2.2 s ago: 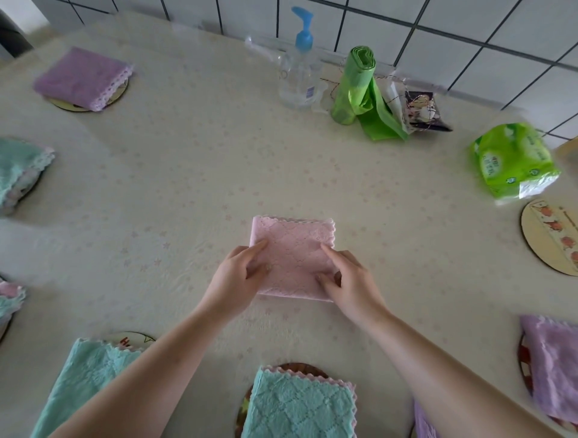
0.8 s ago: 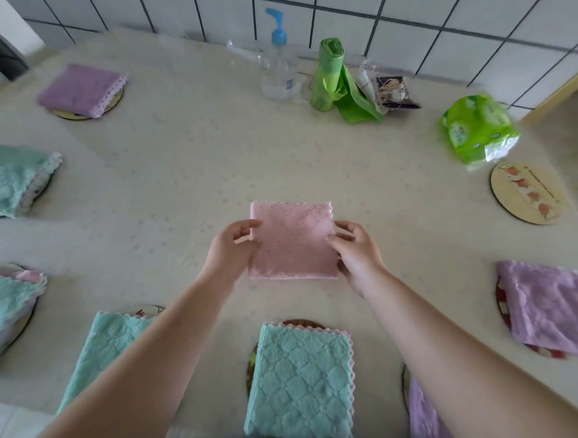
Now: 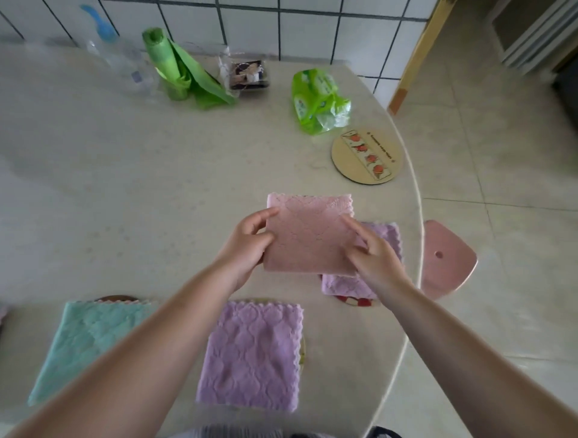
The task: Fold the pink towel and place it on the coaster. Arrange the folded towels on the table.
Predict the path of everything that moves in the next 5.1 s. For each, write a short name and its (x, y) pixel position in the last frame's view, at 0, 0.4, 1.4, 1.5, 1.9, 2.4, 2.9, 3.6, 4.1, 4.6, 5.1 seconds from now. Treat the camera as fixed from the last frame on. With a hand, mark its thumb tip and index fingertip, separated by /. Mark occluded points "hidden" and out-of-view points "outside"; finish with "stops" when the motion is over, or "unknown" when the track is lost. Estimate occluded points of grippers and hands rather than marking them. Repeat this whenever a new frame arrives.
folded pink towel: (310, 234) (364, 177) (368, 154) stops
folded purple towel: (253, 355) (253, 355) (253, 355) (253, 355) (253, 355) (253, 355) (253, 355) (253, 355) (253, 355) (265, 345) (263, 347)
left hand: (271, 235)/(280, 207) (330, 183)/(337, 157) (338, 152)/(341, 130) (344, 148)/(347, 126) (355, 165)/(345, 140) (320, 248)/(321, 236) (325, 255)/(335, 241) (352, 277)/(345, 238) (215, 306)/(220, 291) (217, 352)/(227, 319) (231, 366)/(238, 326)
right hand: (346, 246)/(341, 210) (397, 188)/(390, 158) (394, 161)/(392, 139) (393, 157)/(392, 133) (384, 168)/(392, 142) (394, 251)/(397, 228) (393, 264)/(386, 240) (373, 271)/(376, 237) (322, 321)/(325, 297) (287, 349)/(286, 316) (271, 358)/(282, 318)

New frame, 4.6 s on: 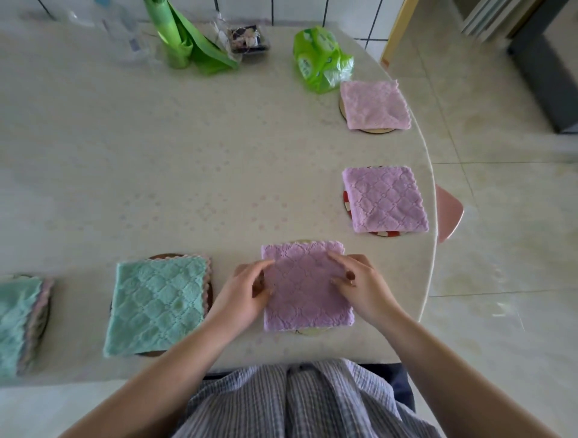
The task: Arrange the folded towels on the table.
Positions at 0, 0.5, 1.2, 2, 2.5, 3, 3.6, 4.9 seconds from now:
folded purple towel: (306, 285) (307, 286) (325, 282) stops
folded mint green towel: (158, 303) (158, 303) (158, 303) (175, 303) (174, 302) (174, 301) (200, 297) (200, 297)
folded mint green towel: (20, 323) (20, 323) (20, 323) (20, 323) (20, 323) (20, 323) (42, 325) (23, 320)
left hand: (272, 289)/(275, 260) (290, 295)/(289, 263) (151, 279)/(156, 266) (125, 289)/(132, 263) (138, 327)/(146, 281) (127, 309)/(140, 278) outside outside
right hand: (334, 278)/(328, 251) (323, 284)/(325, 253) (232, 287)/(229, 267) (202, 293)/(197, 267) (165, 321)/(181, 273) (152, 310)/(174, 271) (24, 309)/(44, 286) (19, 334)/(31, 295)

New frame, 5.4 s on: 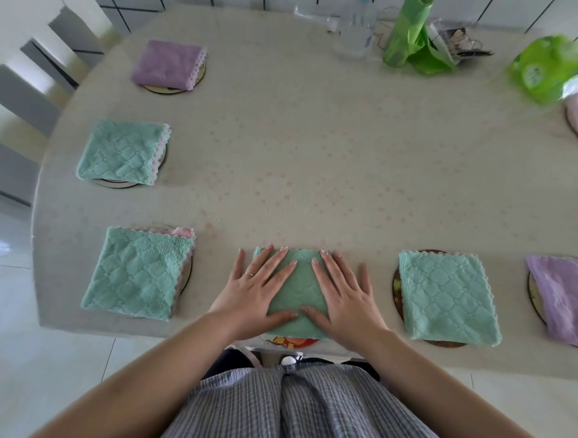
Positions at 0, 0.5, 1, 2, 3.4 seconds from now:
folded mint green towel: (294, 294) (306, 293) (306, 293) hidden hidden
folded mint green towel: (139, 272) (139, 272) (151, 274) (147, 244) hidden
folded mint green towel: (124, 152) (124, 152) (124, 152) (132, 156) (134, 163)
left hand: (299, 312)/(294, 257) (120, 253)/(124, 242) (111, 249)/(107, 233) (93, 163)/(87, 151) (137, 72)/(135, 67)
right hand: (302, 304)/(318, 258) (200, 272)/(208, 244) (170, 268)/(180, 233) (146, 160)/(155, 140) (178, 79)/(182, 66)

